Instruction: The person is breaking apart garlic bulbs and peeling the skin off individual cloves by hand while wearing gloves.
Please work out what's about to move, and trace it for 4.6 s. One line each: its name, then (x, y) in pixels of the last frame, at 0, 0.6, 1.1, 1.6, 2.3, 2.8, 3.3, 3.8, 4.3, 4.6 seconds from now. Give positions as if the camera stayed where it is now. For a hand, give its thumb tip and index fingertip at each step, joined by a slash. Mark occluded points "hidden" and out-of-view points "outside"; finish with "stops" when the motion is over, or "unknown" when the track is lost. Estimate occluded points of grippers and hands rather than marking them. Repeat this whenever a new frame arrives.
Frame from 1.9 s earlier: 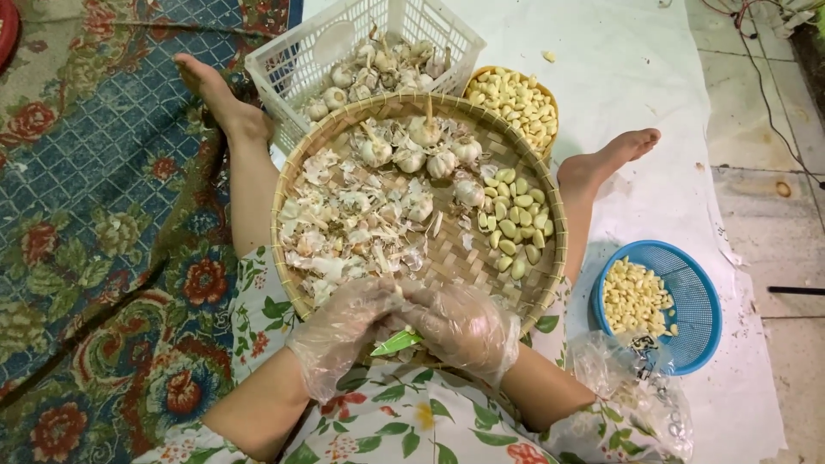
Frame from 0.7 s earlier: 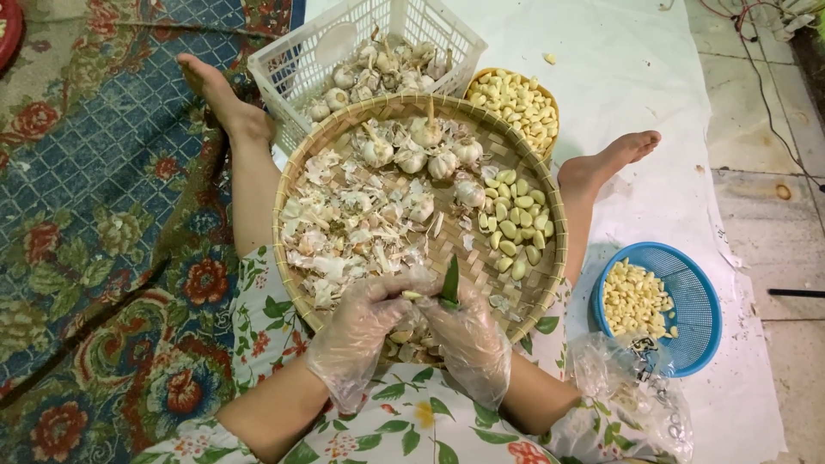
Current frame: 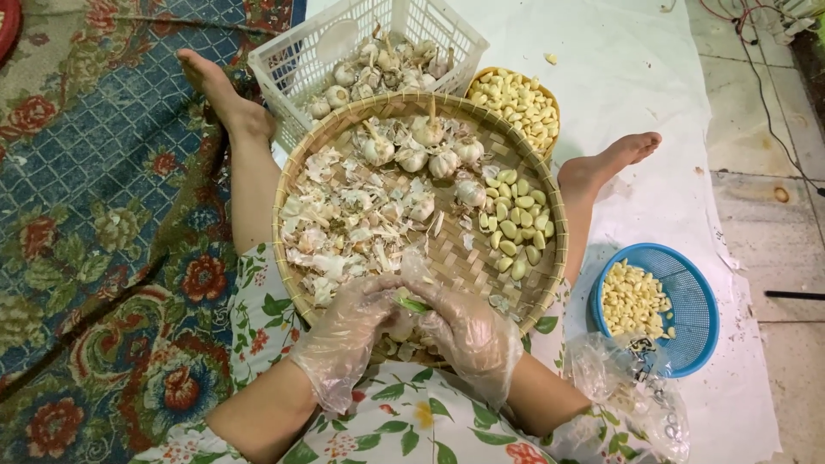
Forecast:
garlic clove: (408, 306) (405, 318) (401, 305) (397, 293) (396, 292) (395, 294) (395, 292) (392, 292) (396, 297) (393, 287)
left hand: (395, 301)/(408, 284) (405, 319)/(416, 311) (392, 314)/(412, 287) (398, 310)/(414, 281) (393, 311)/(412, 280) (395, 306)/(411, 280) (390, 306)/(410, 282) (393, 295)/(410, 287) (394, 298)/(412, 282) (387, 289)/(401, 275)
right hand: (420, 317)/(406, 280) (437, 303)/(420, 284) (413, 328)/(401, 291) (438, 313)/(421, 278) (430, 334)/(406, 287) (431, 332)/(408, 291) (429, 331)/(406, 286) (435, 331)/(412, 308) (426, 329)/(404, 303) (417, 321)/(400, 294)

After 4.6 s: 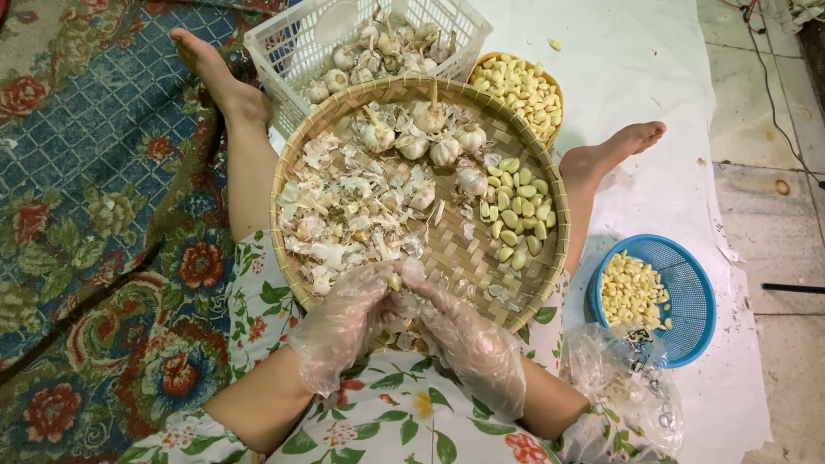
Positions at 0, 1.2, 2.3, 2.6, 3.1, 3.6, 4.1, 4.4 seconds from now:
small green knife: hidden (412, 306) hidden hidden (434, 314) (520, 225) (518, 245) (516, 260)
garlic clove: (394, 281) hidden (394, 298) (385, 296) hidden hidden hidden hidden
left hand: (388, 283)/(402, 269) (396, 293)/(407, 290) (397, 310)/(416, 284) (382, 294)/(405, 276) (421, 308)/(412, 307) (339, 232)/(353, 244) (395, 329)/(398, 336) (408, 324)/(404, 335)
right hand: (419, 315)/(402, 288) (425, 325)/(407, 299) (445, 312)/(433, 292) (448, 300)/(442, 258) (422, 317)/(416, 300) (522, 239)/(522, 228) (544, 229)/(532, 209) (495, 256)/(479, 252)

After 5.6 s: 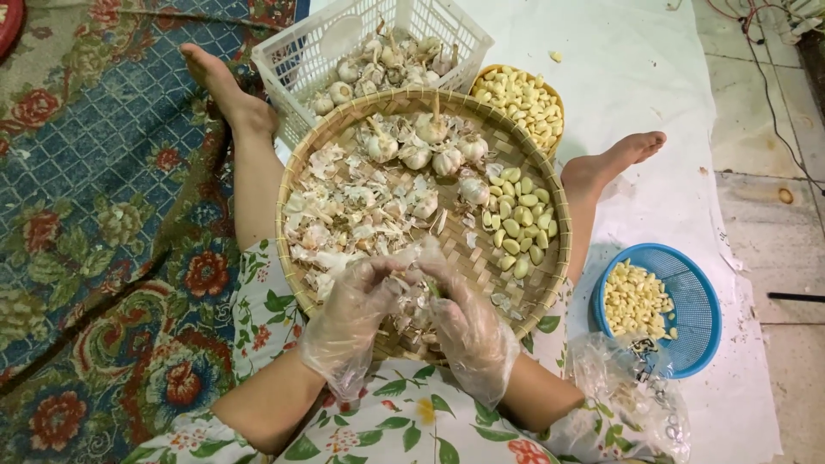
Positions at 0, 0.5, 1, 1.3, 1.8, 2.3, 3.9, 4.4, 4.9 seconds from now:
small green knife: (432, 289) (413, 295) (407, 298) (406, 297) (408, 290) (418, 305) (419, 316) stops
garlic clove: (398, 278) hidden hidden hidden hidden (403, 303) (396, 300) (401, 294) (386, 283)
left hand: (400, 289)/(404, 268) (394, 300)/(417, 277) (395, 308)/(416, 290) (396, 308)/(421, 289) (407, 307)/(428, 288) (409, 291)/(430, 280) (395, 308)/(402, 286) (398, 304)/(414, 279) (381, 294)/(384, 274)
right hand: (431, 300)/(417, 276) (432, 318)/(401, 278) (422, 316)/(407, 285) (418, 315)/(406, 290) (419, 309)/(412, 297) (432, 301)/(419, 302) (434, 338)/(408, 291) (434, 325)/(409, 291) (433, 332)/(413, 284)

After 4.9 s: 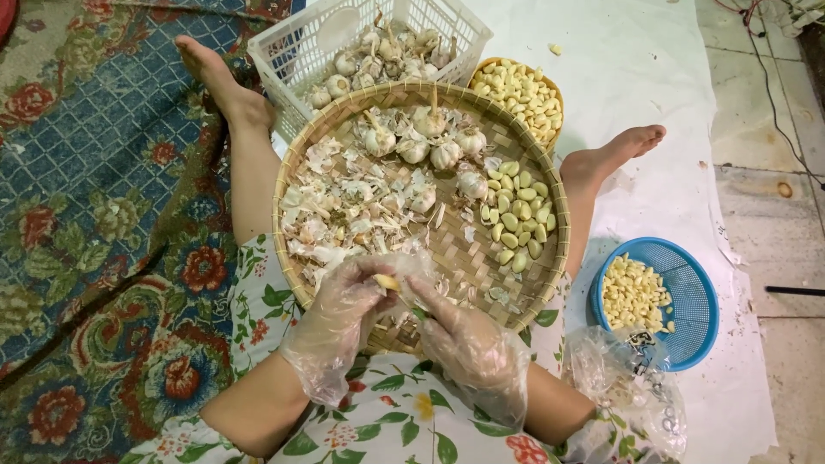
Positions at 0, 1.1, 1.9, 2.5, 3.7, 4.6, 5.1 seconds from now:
garlic clove: (385, 281) (387, 287) (392, 289) (395, 295) (397, 295) (401, 300) (397, 290)
left hand: (381, 292)/(384, 272) (384, 294)/(392, 275) (388, 300)/(398, 281) (391, 303)/(401, 286) (397, 296)/(415, 283) (401, 305)/(412, 301) (411, 304)/(420, 308)
right hand: (433, 330)/(413, 282) (432, 318)/(415, 274) (432, 328)/(406, 294) (431, 326)/(404, 295) (455, 300)/(444, 262) (438, 325)/(413, 297) (451, 292)/(423, 282)

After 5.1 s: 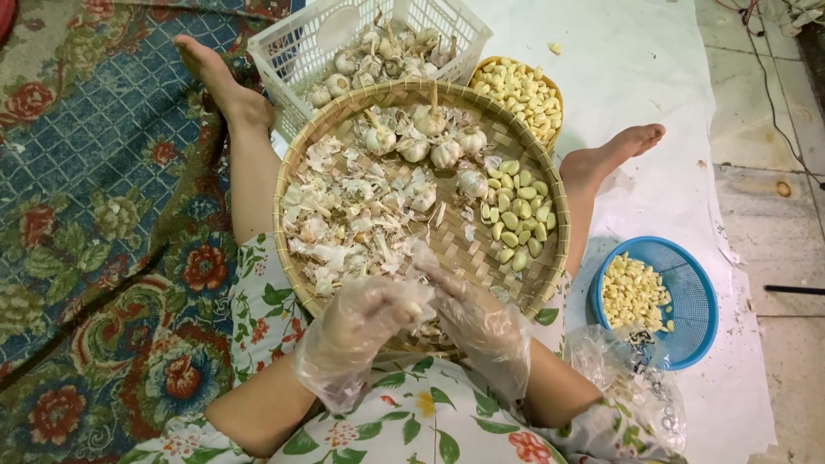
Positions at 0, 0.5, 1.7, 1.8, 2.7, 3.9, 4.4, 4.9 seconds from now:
left hand: (411, 301)/(420, 304) (386, 284)/(394, 267) (393, 295)/(390, 282) (394, 294)/(396, 270) (389, 285)/(384, 285) (412, 306)/(423, 281) (397, 313)/(409, 295) (400, 305)/(408, 298)
right hand: (451, 290)/(422, 280) (439, 308)/(421, 270) (458, 308)/(421, 295) (433, 308)/(413, 278) (429, 309)/(406, 277) (429, 311)/(409, 286) (434, 303)/(420, 272) (418, 350)/(394, 298)

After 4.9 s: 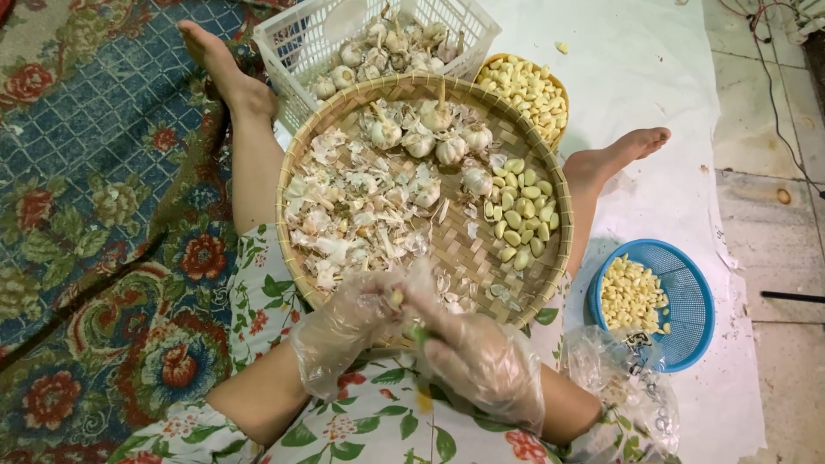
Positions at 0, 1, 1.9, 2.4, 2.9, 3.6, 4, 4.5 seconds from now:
small green knife: (420, 335) hidden (460, 273) (430, 307) (415, 303) (424, 303) (423, 308) (423, 314)
garlic clove: (396, 298) hidden (381, 268) (392, 277) (399, 286) stops
left hand: (405, 304)/(413, 296) (397, 310)/(402, 310) (378, 267)/(386, 248) (387, 283)/(393, 259) (392, 299)/(388, 274) (399, 306)/(393, 284) (394, 292)/(389, 265) (396, 299)/(392, 278)
right hand: (424, 349)/(401, 296) (431, 305)/(410, 282) (454, 286)/(449, 255) (436, 318)/(423, 276) (429, 327)/(410, 282) (436, 322)/(409, 292) (426, 313)/(408, 282) (434, 335)/(409, 290)

